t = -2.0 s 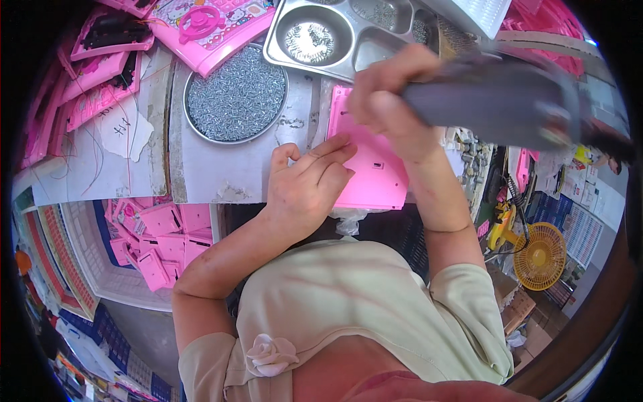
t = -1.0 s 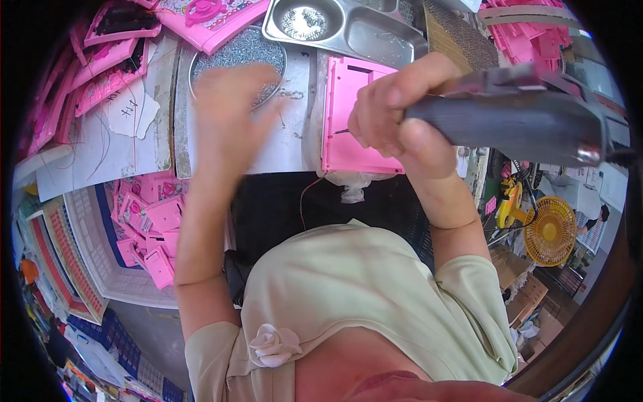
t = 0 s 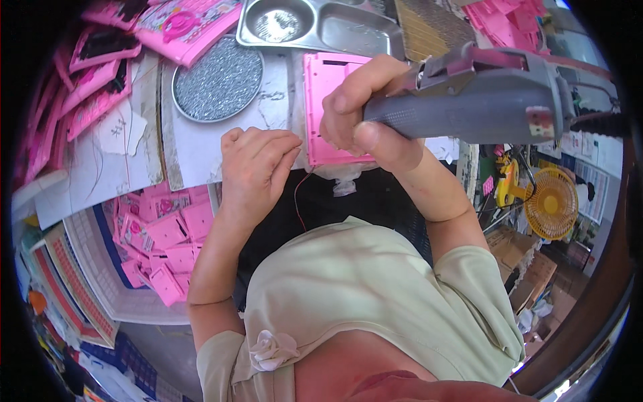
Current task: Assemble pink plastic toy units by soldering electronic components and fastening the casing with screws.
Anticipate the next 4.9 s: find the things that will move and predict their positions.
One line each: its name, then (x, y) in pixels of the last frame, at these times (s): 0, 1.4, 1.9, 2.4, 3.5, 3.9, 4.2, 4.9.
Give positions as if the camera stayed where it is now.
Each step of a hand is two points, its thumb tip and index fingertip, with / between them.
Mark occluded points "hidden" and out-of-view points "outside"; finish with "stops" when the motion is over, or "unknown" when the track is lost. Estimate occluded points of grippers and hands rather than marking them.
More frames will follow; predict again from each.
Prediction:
grey electric screwdriver: (472, 100) (409, 224) (552, 108) (519, 87) (573, 134) (563, 82) (548, 62) hidden
closed pink toy unit: (342, 109) (346, 108) (363, 104) (368, 98) (365, 114) (155, 269) hidden hidden
left hand: (297, 151)/(293, 150) (299, 153)/(319, 134) (355, 133)/(374, 114) (350, 138)/(368, 117) (354, 93)/(356, 59) (158, 277)/(159, 269) (158, 215)/(157, 211) unknown
right hand: (363, 134)/(342, 97) (320, 184)/(327, 173) (479, 90)/(473, 57) (428, 77)/(423, 53) (482, 107)/(473, 68) (501, 65)/(491, 40) (483, 51)/(474, 28) (493, 76)/(532, 59)

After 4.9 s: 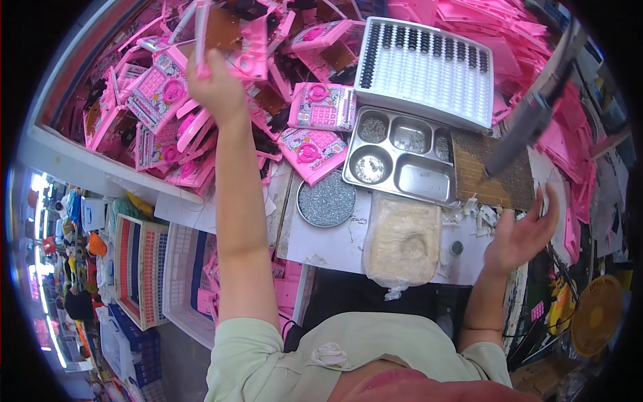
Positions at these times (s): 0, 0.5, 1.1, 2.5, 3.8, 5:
open pink toy casing with circuit board: (233, 40) (409, 228) (395, 234) (405, 235) stops
left hand: (220, 52)/(214, 42) (385, 252)/(371, 216) (374, 271)/(383, 250) (372, 279)/(373, 270) (373, 281)/(373, 274) (375, 264)/(378, 256)
right hand: (494, 205)/(525, 177) (440, 225)/(429, 212) (422, 225)/(432, 219) (382, 282)/(385, 266) (470, 120)/(463, 116) (468, 234)/(471, 227)

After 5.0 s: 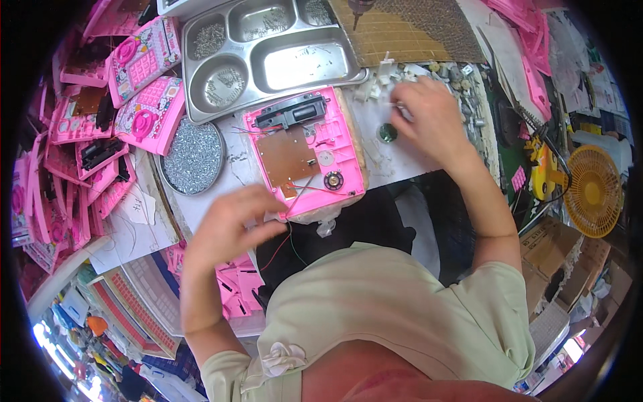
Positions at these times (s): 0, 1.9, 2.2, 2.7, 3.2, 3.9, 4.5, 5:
white plastic latch with spring: hidden (408, 187) (406, 184) (373, 158) (332, 156) (338, 154) stops
small silver motor: hidden hidden hidden hidden hidden (446, 101) (399, 126) (435, 129)
left hand: (279, 211)/(277, 199) (337, 151)/(330, 145) (336, 148)/(330, 142) (313, 142)/(311, 132) (299, 150)/(297, 145) (294, 154)/(294, 149) (395, 129)/(388, 116) (411, 42)/(396, 35)
right hand: (395, 111)/(396, 101) (409, 203)/(402, 184) (408, 197)/(408, 173) (385, 168)/(382, 150) (357, 159)/(341, 147) (438, 103)/(436, 91) (402, 142)/(408, 122) (447, 137)/(442, 129)

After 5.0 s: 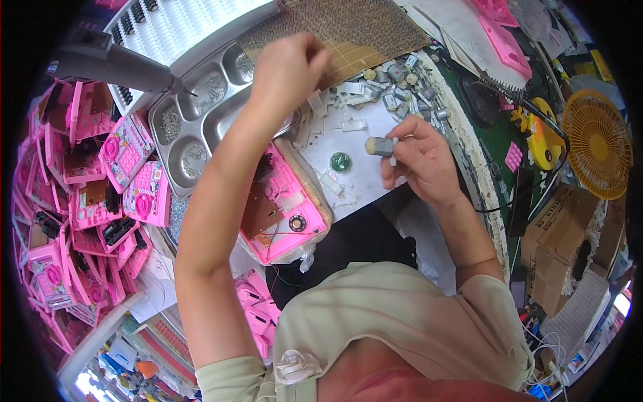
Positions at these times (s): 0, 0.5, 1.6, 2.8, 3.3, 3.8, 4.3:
small silver motor: (380, 147) (392, 157) (383, 178) (375, 152) (378, 150) (388, 140) (382, 140)
left hand: (336, 63)/(323, 60) (313, 41)/(301, 37) (315, 27)/(311, 30) (288, 159)/(294, 149) (319, 155)/(318, 149) (249, 120)/(245, 115) (258, 87)/(254, 84)
right hand: (393, 152)/(389, 143) (406, 159)/(408, 154) (397, 180)/(399, 172) (377, 170)/(370, 135) (380, 166)/(372, 135) (389, 157)/(383, 125) (382, 155)/(375, 124)

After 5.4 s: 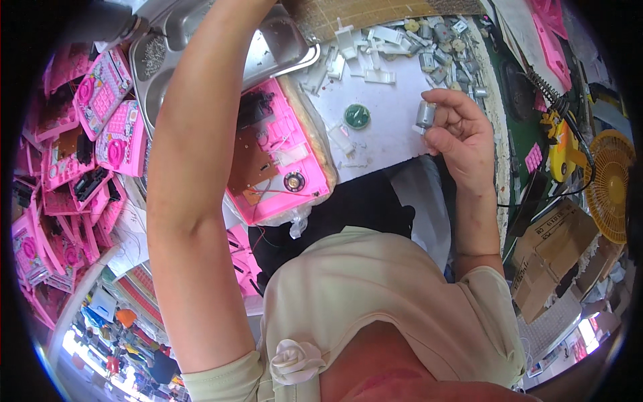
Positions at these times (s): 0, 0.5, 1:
small silver motor: (426, 114) (414, 115) (369, 111)
left hand: outside outside (309, 84)/(304, 67)
right hand: (423, 135)/(420, 93) (407, 135)/(405, 97) (377, 119)/(360, 99)

